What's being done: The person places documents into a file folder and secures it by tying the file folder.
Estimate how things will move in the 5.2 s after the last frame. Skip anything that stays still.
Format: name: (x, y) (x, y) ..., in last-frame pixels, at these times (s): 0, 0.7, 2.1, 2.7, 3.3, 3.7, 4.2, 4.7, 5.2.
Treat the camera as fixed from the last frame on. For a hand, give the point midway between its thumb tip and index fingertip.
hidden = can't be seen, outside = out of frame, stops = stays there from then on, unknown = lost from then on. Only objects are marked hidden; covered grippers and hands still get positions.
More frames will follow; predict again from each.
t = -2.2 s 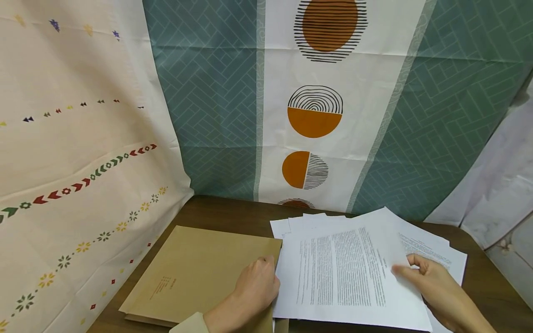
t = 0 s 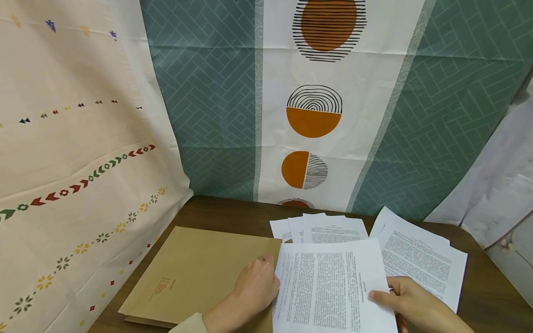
printed white paper sheet: (325, 289) (312, 288) (296, 287) (295, 287) (289, 288) (285, 288) (284, 287) stops
right hand: (366, 293) (345, 294) (303, 290) (315, 296) (302, 296) (293, 291) (288, 294) stops

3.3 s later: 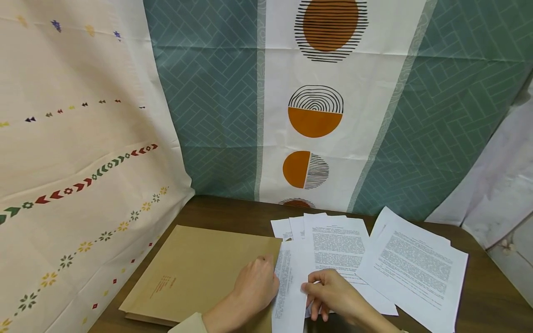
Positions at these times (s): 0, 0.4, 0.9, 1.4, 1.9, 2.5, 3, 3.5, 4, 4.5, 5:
printed white paper sheet: (290, 287) (286, 287) (285, 286) (284, 285) (283, 284) (280, 281) (279, 278) (278, 275) (279, 274) (278, 273) hidden
right hand: (303, 294) (294, 290) (289, 293) (287, 294) (286, 296) (278, 298) (274, 301) (272, 305) (276, 308) (276, 304) (290, 300)

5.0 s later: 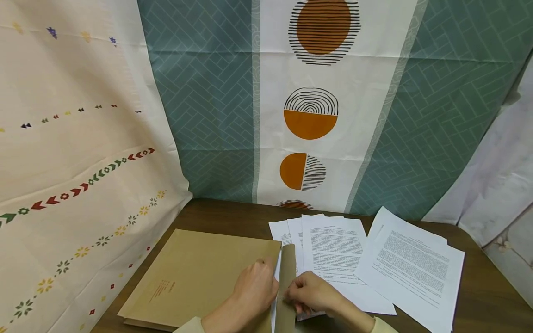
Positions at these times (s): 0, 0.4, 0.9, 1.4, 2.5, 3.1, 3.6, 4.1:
right hand: (289, 301) (317, 284) (365, 266) (413, 254) (443, 236) (439, 248) stops

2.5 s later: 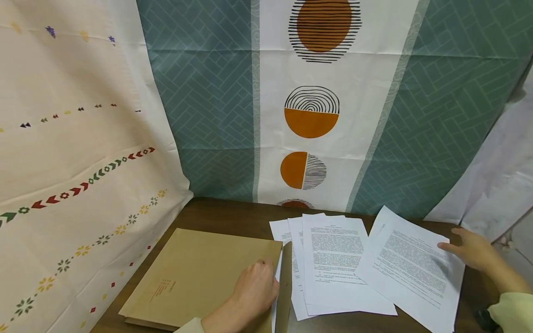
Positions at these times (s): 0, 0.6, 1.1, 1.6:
right hand: (446, 236) (442, 248) stops

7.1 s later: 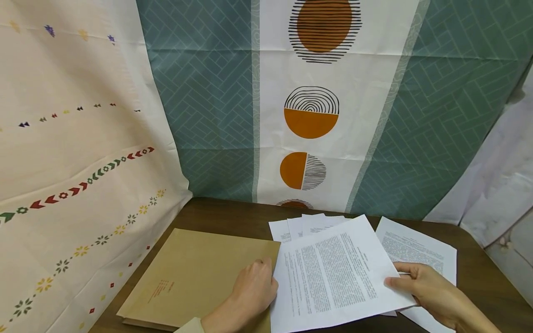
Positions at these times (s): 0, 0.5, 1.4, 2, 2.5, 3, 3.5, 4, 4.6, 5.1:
printed white paper sheet: (331, 275) (325, 281) (315, 292) (306, 292) (301, 290) (297, 288) (294, 288) (290, 289) (286, 288) (284, 290)

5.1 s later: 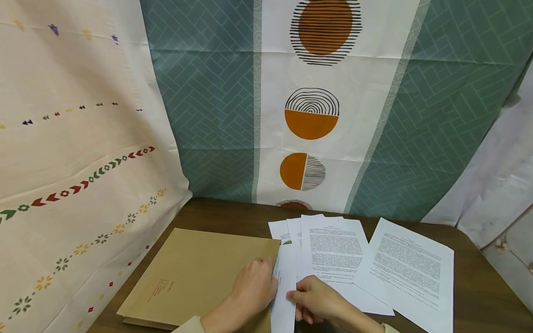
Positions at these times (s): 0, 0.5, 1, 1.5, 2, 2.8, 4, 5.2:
printed white paper sheet: (284, 289) (283, 288) (283, 289) (281, 287) (280, 282) (279, 277) stops
right hand: (289, 304) (288, 303) (288, 304) (284, 304) (280, 298) (277, 297) (281, 292) (354, 268)

